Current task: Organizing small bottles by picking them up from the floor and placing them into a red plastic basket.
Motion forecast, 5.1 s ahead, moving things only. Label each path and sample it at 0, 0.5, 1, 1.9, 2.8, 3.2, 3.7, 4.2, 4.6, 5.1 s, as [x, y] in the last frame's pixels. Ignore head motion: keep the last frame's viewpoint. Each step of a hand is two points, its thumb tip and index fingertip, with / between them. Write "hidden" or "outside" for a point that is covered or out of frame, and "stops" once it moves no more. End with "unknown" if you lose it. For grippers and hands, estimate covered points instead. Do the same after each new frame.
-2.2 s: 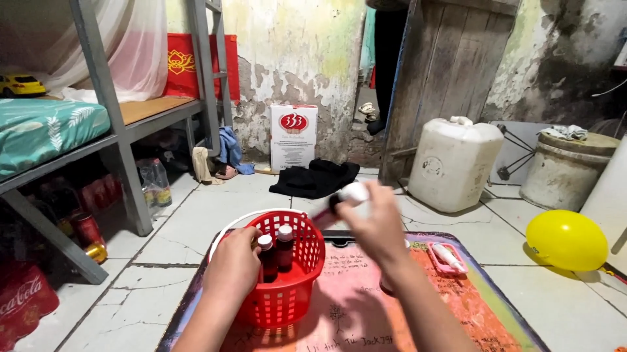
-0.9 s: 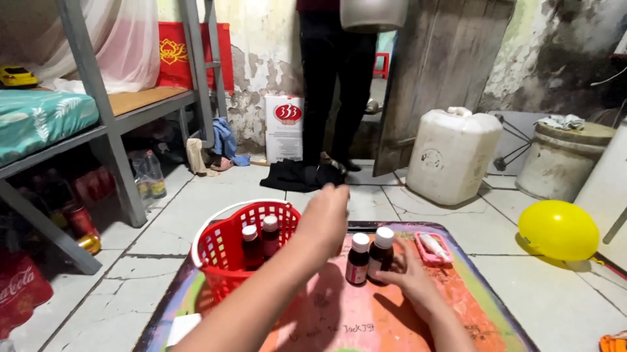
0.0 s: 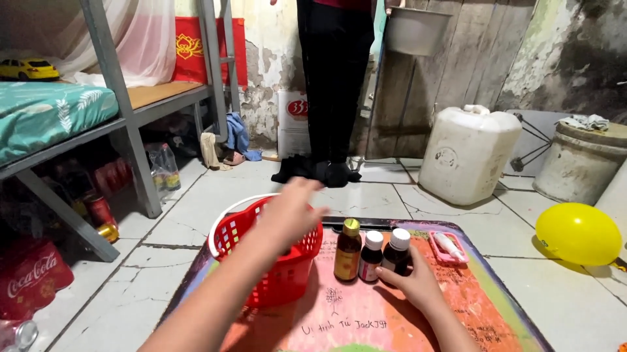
large dark bottle with white cap: [396, 255] [396, 255] [396, 255] [396, 255] [396, 255] [396, 255] [396, 255] [396, 255] [396, 255] [427, 243]
small dark bottle with white cap: [283, 228] [283, 228] [297, 201] [390, 268] [388, 271] [387, 271] [308, 203] [282, 228] stops
small dark bottle with white cap: [268, 240] [272, 242] [268, 246] [327, 188] [347, 209] [273, 242] [271, 250] [269, 246] [267, 242] [265, 238]
left hand: [325, 209]/[319, 185] [262, 225]/[267, 220] [263, 229]/[265, 228] [313, 185]/[317, 167] [345, 201]/[339, 183] [270, 231]/[273, 221] [267, 226]/[268, 222] [268, 229]/[271, 223] [277, 217]/[266, 225] [360, 232]/[362, 229]
right hand: [379, 275]/[395, 246] [307, 211]/[297, 196] [291, 207]/[298, 188] [386, 266]/[396, 246] [384, 271]/[394, 247] [384, 272]/[392, 251] [298, 195]/[313, 180] [287, 209]/[292, 190] [387, 249]/[403, 227] [404, 247]/[404, 238]

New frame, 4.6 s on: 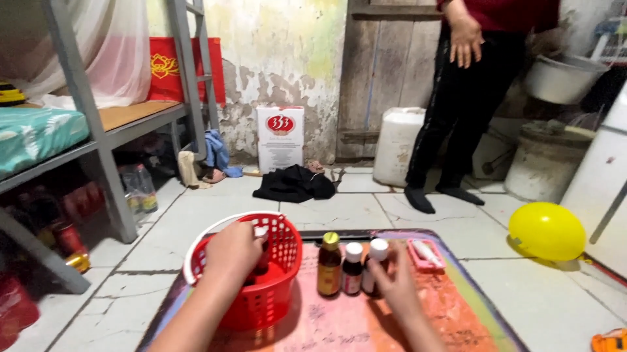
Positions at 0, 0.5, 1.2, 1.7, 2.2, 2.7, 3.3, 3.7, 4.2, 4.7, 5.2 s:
medium dark bottle with white cap and pink label: [353, 270] [353, 270] [353, 270] [353, 270] [353, 270] [353, 270] [315, 203] [255, 264] [328, 220] [364, 274] [364, 269]
large dark bottle with white cap: [375, 267] [394, 263] [390, 263] [367, 226] [261, 253] [275, 258] stops
brown bottle with gold cap and yellow label: [329, 265] [340, 273] [235, 267] hidden hidden hidden hidden hidden hidden hidden [291, 212]
left hand: [259, 240]/[247, 248] [343, 250]/[345, 246] [234, 248]/[240, 233] [231, 254]/[231, 246] [235, 255]/[233, 243] [235, 255]/[233, 247] [231, 254]/[236, 250] [232, 255]/[233, 244] [232, 262]/[233, 241] [232, 263]/[235, 248] [291, 185]/[294, 161]
right hand: [371, 264]/[384, 241] [387, 261]/[386, 252] [397, 250]/[385, 256] [359, 233]/[362, 211] [267, 256]/[275, 231] [340, 252]/[347, 220] [327, 192]/[327, 168] [265, 265]/[256, 258] [335, 214]/[359, 183] [364, 266]/[375, 238] [362, 285]/[363, 262]

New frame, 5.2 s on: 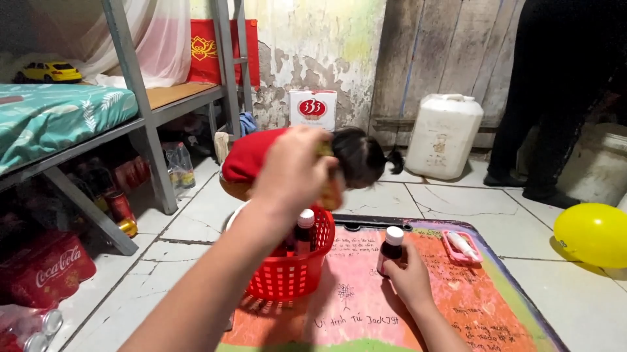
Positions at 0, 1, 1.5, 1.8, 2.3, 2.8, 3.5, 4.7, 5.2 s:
large dark bottle with white cap: [305, 233] [305, 233] [305, 233] [299, 233] [429, 238] [412, 251] [410, 251] [414, 243] [414, 243]
brown bottle with gold cap and yellow label: [329, 178] [367, 237] stops
small dark bottle with white cap: [291, 228] [291, 228] [291, 228] [291, 228] [291, 228] [291, 228] [291, 228] [412, 264] [401, 268]
small dark bottle with white cap: [278, 234] [278, 234] [278, 239] [278, 242] [279, 247] [278, 225] [379, 277] hidden hidden
left hand: [327, 161]/[331, 138] [344, 211]/[335, 198] [275, 231]/[280, 225] [271, 231]/[277, 229] [287, 217]/[290, 233] [290, 215]/[277, 213] [386, 267]/[384, 259] [414, 266]/[410, 254] [376, 279]/[394, 243]
right hand: [388, 268]/[391, 246] [394, 265]/[396, 245] [312, 217]/[304, 198] [300, 224]/[294, 215] [427, 228]/[433, 215] [420, 234]/[407, 234] [428, 238]/[420, 232] [439, 237]/[431, 237] [406, 246]/[408, 243]

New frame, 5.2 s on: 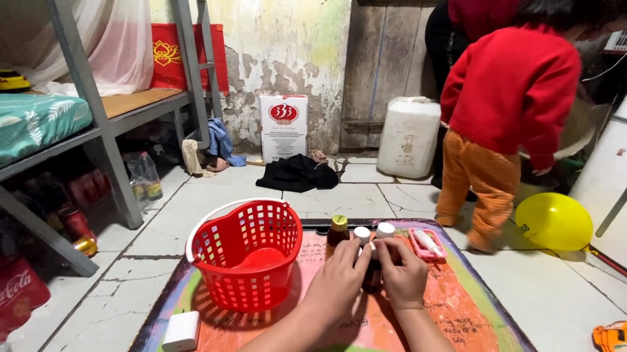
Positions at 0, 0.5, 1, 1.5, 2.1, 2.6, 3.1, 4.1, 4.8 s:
medium dark bottle with white cap and pink label: [362, 241] [362, 241] [362, 241] [362, 241] [362, 241] [362, 241] [362, 241] [362, 241] [286, 205]
large dark bottle with white cap: [385, 236] [385, 236] [385, 236] [385, 236] [385, 236] [379, 248] [393, 243] [275, 243] [275, 243]
brown bottle with gold cap and yellow label: [337, 240] [337, 240] [337, 240] [337, 240] [337, 240] [318, 209] [231, 236] [232, 238] [228, 234]
small dark bottle with white cap: [373, 268] [375, 269] [362, 243] [268, 251] hidden hidden [261, 234] stops
small dark bottle with white cap: hidden [268, 206] [257, 259] hidden hidden [240, 242] stops
left hand: [350, 280]/[366, 243] [264, 191]/[264, 199] [254, 241]/[260, 234] [257, 236]/[257, 232] [285, 217]/[283, 207] [317, 202]/[320, 179] [229, 246]/[239, 229] [232, 246]/[240, 226] [228, 243]/[228, 221]
right hand: [377, 245]/[379, 243] [370, 253]/[383, 246] [355, 236]/[372, 235] [267, 223]/[272, 224] [386, 240]/[383, 219] [380, 246]/[387, 220] [388, 244]/[400, 220] [293, 222]/[301, 204] [302, 197]/[299, 174]

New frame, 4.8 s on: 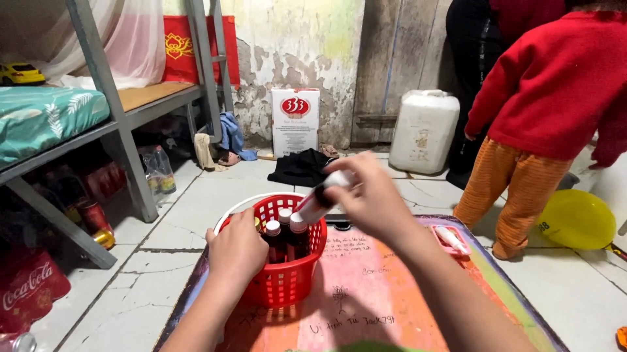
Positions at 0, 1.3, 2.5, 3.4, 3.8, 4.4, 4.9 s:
medium dark bottle with white cap and pink label: [321, 198] [277, 247] [359, 208] [368, 245] stops
large dark bottle with white cap: [299, 236] [370, 228] [393, 242] stops
brown bottle with gold cap and yellow label: [257, 228] [259, 226] [258, 227] [351, 200] [348, 243] [344, 238] [344, 238]
left hand: [252, 236]/[250, 214] [253, 238]/[256, 213] [256, 237]/[254, 218] [334, 194]/[344, 180] [339, 219]/[343, 217] [313, 207]/[302, 183] [268, 235]/[270, 222]
right hand: [333, 191]/[329, 168] [372, 216]/[375, 192] [364, 202]/[367, 192] [392, 272]/[385, 241] [389, 269]/[385, 237] [405, 262]/[404, 221] [285, 222]/[283, 207]

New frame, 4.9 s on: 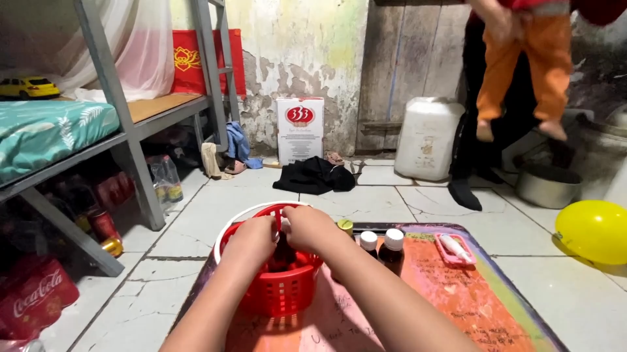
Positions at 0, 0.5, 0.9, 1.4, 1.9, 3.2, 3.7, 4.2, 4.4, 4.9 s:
large dark bottle with white cap: [392, 252] [392, 252] [392, 252] [392, 252] [392, 252] [392, 252] [392, 252] [399, 256] [403, 257] [414, 250]
brown bottle with gold cap and yellow label: [344, 235] [344, 235] [344, 235] [344, 235] [344, 235] [344, 235] [344, 235] [344, 235] [355, 260] [286, 223]
small dark bottle with white cap: [285, 242] [322, 206] [387, 278] [380, 274] [386, 276] [287, 238] [283, 239] [283, 239] [283, 239] hidden
small dark bottle with white cap: hidden [275, 255] [275, 256] [343, 214] hidden hidden hidden hidden [275, 251] hidden
left hand: [272, 246]/[274, 233] [272, 245]/[275, 233] [274, 252]/[276, 237] [333, 210]/[331, 188] [366, 268]/[375, 248] [273, 243]/[272, 239] [275, 244]/[274, 230] [323, 212]/[309, 206] [352, 238]/[351, 231] [274, 204]/[260, 197]
right hand: [289, 232]/[286, 217] [326, 212]/[333, 182] [383, 274]/[387, 255] [387, 261]/[393, 245] [394, 266]/[391, 249] [280, 231]/[293, 219] [343, 222]/[342, 205] [382, 260]/[393, 240] [386, 260]/[396, 241] [394, 248]/[422, 223]

